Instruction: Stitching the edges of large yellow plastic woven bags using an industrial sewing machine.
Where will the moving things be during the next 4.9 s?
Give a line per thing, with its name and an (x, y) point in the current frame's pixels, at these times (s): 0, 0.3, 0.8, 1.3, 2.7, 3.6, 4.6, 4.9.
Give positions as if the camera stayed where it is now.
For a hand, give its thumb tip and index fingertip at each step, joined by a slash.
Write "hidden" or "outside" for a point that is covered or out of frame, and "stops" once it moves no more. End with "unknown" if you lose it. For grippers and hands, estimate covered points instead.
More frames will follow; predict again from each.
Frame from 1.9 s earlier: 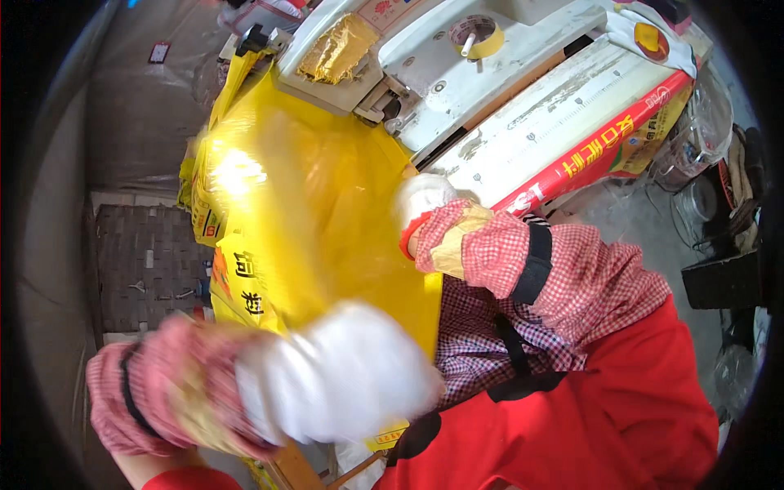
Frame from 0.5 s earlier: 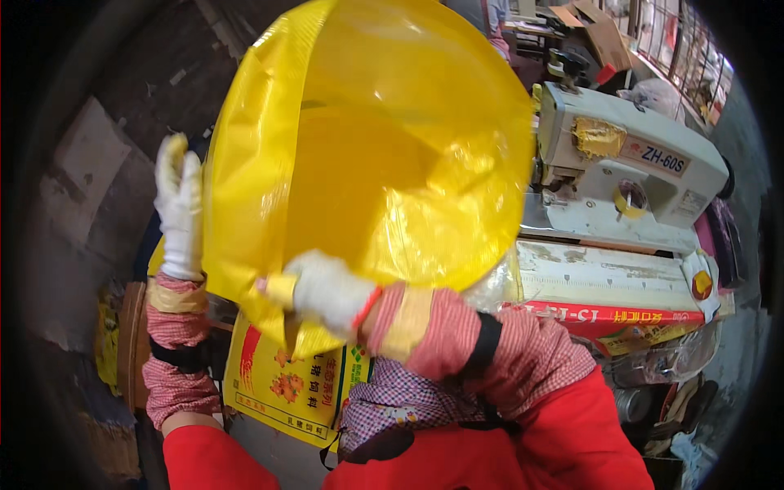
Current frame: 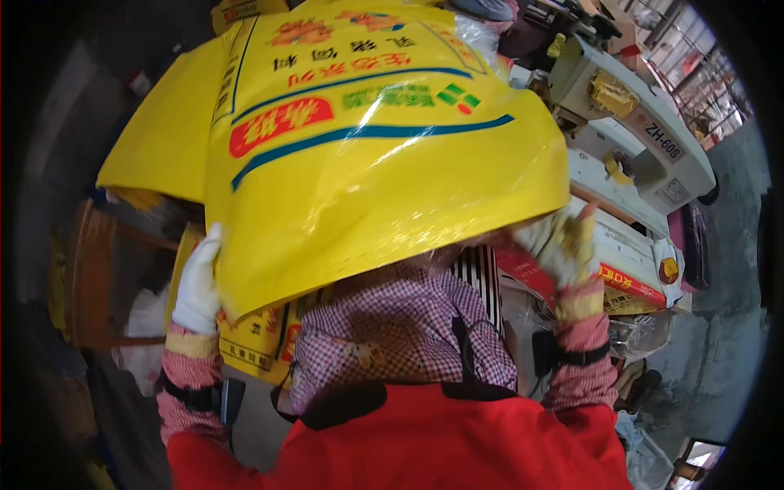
yellow printed woven bag with clear liner: (368, 141) (257, 176) (195, 296) (218, 312) (226, 332) stops
yellow printed woven bag with clear liner: (165, 135) (165, 135) (165, 135) (165, 135) (165, 135) (330, 102) (321, 146) (332, 110)
left hand: (213, 223)/(240, 210) (120, 260)/(136, 246) (234, 426)/(237, 422) (282, 417)/(282, 414) (348, 149)/(342, 128) (381, 177)/(378, 184) (446, 25)/(447, 23) outside
right hand: (591, 207)/(539, 186) (496, 140)/(464, 134) (309, 232)/(319, 250) (305, 235)/(308, 247) (525, 148)/(514, 129) (398, 149)/(382, 151) (377, 90)/(369, 97) (346, 161)/(342, 149)

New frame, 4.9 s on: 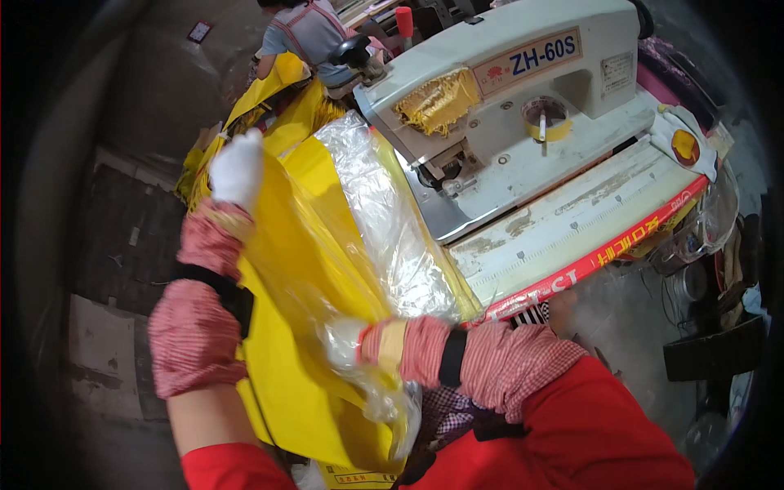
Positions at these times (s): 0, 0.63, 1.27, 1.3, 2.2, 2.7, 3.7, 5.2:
yellow printed woven bag with clear liner: (306, 306) (323, 284) (324, 280) (324, 281) (408, 336) (397, 307) (321, 288) (334, 272)
left hand: (251, 149)/(251, 145) (235, 93)/(226, 100) (249, 99)/(248, 97) (244, 95)/(245, 93) (412, 183)/(414, 178) (364, 131)/(369, 124) (468, 345)/(441, 332) (492, 454)/(486, 432)
right hand: (328, 362)/(323, 349) (459, 280)/(490, 230) (415, 332)/(426, 313) (410, 332)/(421, 310) (537, 361)/(533, 333) (493, 304)/(488, 288) (438, 233)/(438, 219) (462, 264)/(456, 209)

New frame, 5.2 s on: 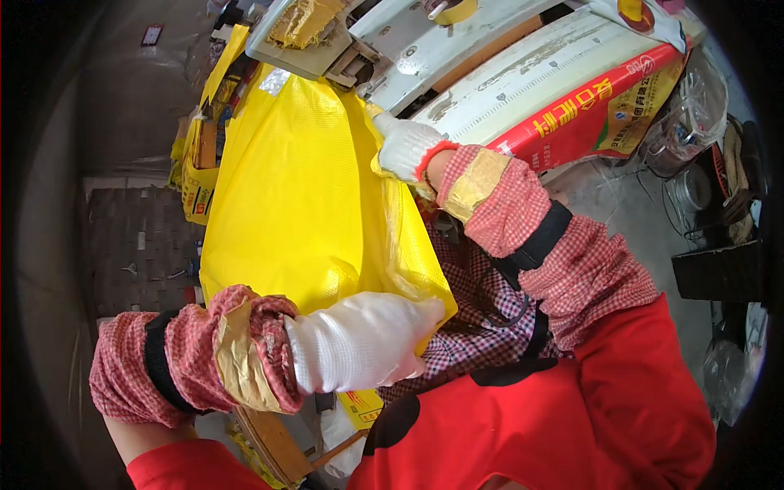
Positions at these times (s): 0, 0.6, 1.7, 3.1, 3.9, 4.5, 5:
yellow printed woven bag with clear liner: (312, 208) (299, 171) (300, 190) (257, 115) (280, 185) (286, 203) (264, 199)
left hand: (423, 359)/(417, 333) (406, 318)/(379, 301) (410, 339)/(394, 331) (367, 221)/(358, 198) (362, 207)/(347, 201) (377, 207)/(385, 182) (404, 248)/(397, 226)
right hand: (384, 159)/(374, 110) (391, 168)/(391, 138) (380, 149)/(383, 140) (352, 188)/(353, 181) (417, 182)/(414, 159) (395, 141)/(406, 154) (399, 147)/(407, 146)

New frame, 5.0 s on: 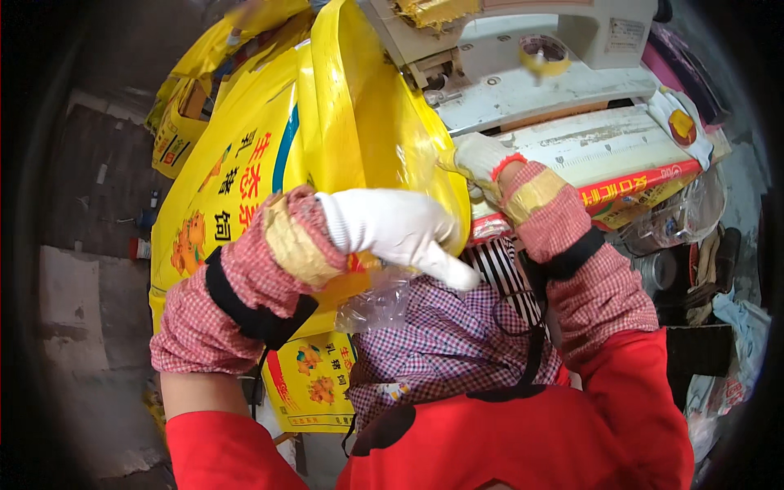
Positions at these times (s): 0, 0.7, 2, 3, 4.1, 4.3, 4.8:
yellow printed woven bag with clear liner: (282, 171) (193, 181) (211, 274) (238, 259) (292, 404) (315, 398) (354, 385)
left hand: (456, 279)/(437, 250) (252, 221)/(248, 222) (231, 284)/(231, 275) (269, 363)/(278, 345) (381, 461)/(384, 455) (391, 458)/(394, 454) (411, 443)/(412, 442)
right hand: (440, 166)/(444, 167) (394, 131)/(393, 110) (506, 90)/(491, 79) (523, 161)/(510, 154) (317, 328)/(321, 332) (329, 319)/(334, 328) (322, 387)/(325, 379)

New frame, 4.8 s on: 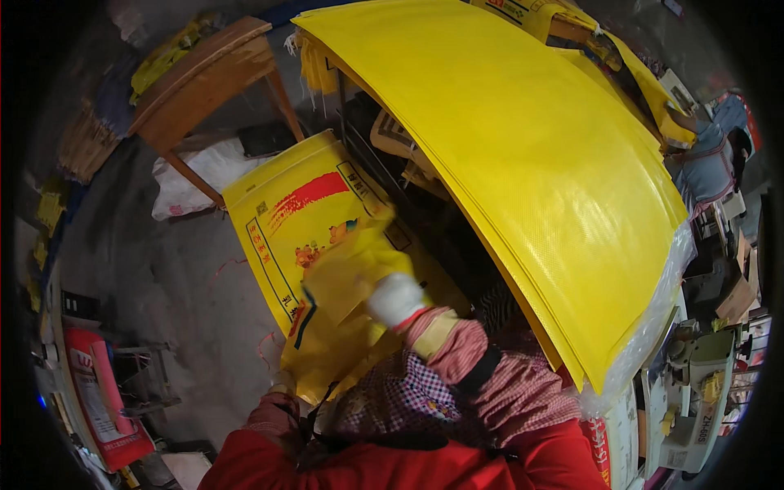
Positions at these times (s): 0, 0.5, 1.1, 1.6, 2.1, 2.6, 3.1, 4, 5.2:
yellow printed woven bag with clear liner: (343, 300) (339, 267) (336, 265) (343, 265) (406, 357) stops
yellow printed woven bag with clear liner: (527, 159) (527, 159) (527, 159) (527, 159) (628, 227) (651, 240) (628, 263) (611, 235) (631, 319)
left hand: (286, 372)/(285, 370) (286, 368)/(284, 364) (289, 345)/(283, 337) (309, 300)/(296, 286) (627, 327)/(631, 290) (650, 314)/(646, 290) (664, 361)/(679, 353) (711, 220)/(708, 215) (751, 266)/(749, 248)
right hand: (369, 301)/(376, 297) (468, 301)/(472, 293) (476, 296)/(482, 285) (599, 417)/(596, 387) (605, 358)/(614, 344) (557, 408)/(544, 389) (686, 253)/(670, 250) (603, 279)/(598, 255) (635, 408)/(641, 390)

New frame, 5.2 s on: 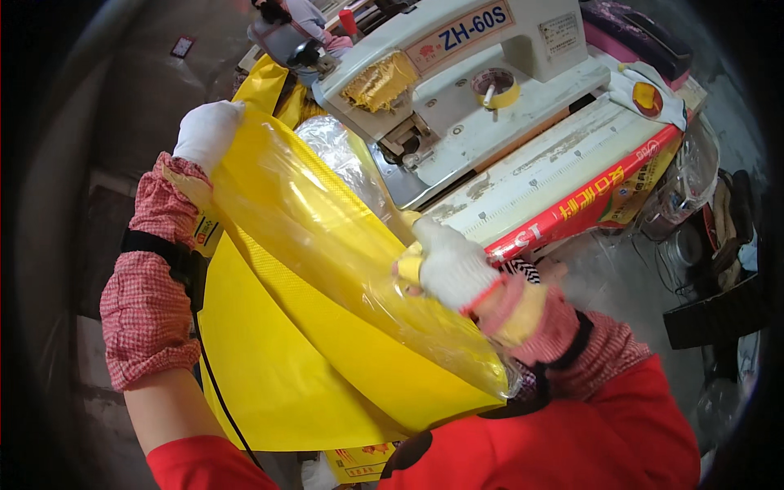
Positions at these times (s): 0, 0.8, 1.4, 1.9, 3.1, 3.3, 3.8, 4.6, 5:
yellow printed woven bag with clear liner: (337, 263) (368, 274) (394, 263) (390, 259) (383, 259) (369, 256) (360, 255) (364, 239) (341, 251)
left hand: (237, 112)/(231, 115) (329, 138)/(327, 135) (376, 165)/(377, 154) (381, 164)/(377, 148) (372, 165)/(372, 156) (349, 129)/(346, 124) (350, 166)/(348, 153) (412, 286)/(482, 257) (399, 266)/(404, 213)
right hand: (402, 264)/(398, 239) (400, 292)/(401, 292) (504, 304)/(494, 295) (504, 304)/(493, 297) (496, 311)/(506, 306) (458, 261)/(460, 252) (414, 193)/(412, 189) (402, 190)/(403, 185) (396, 197)/(398, 191)

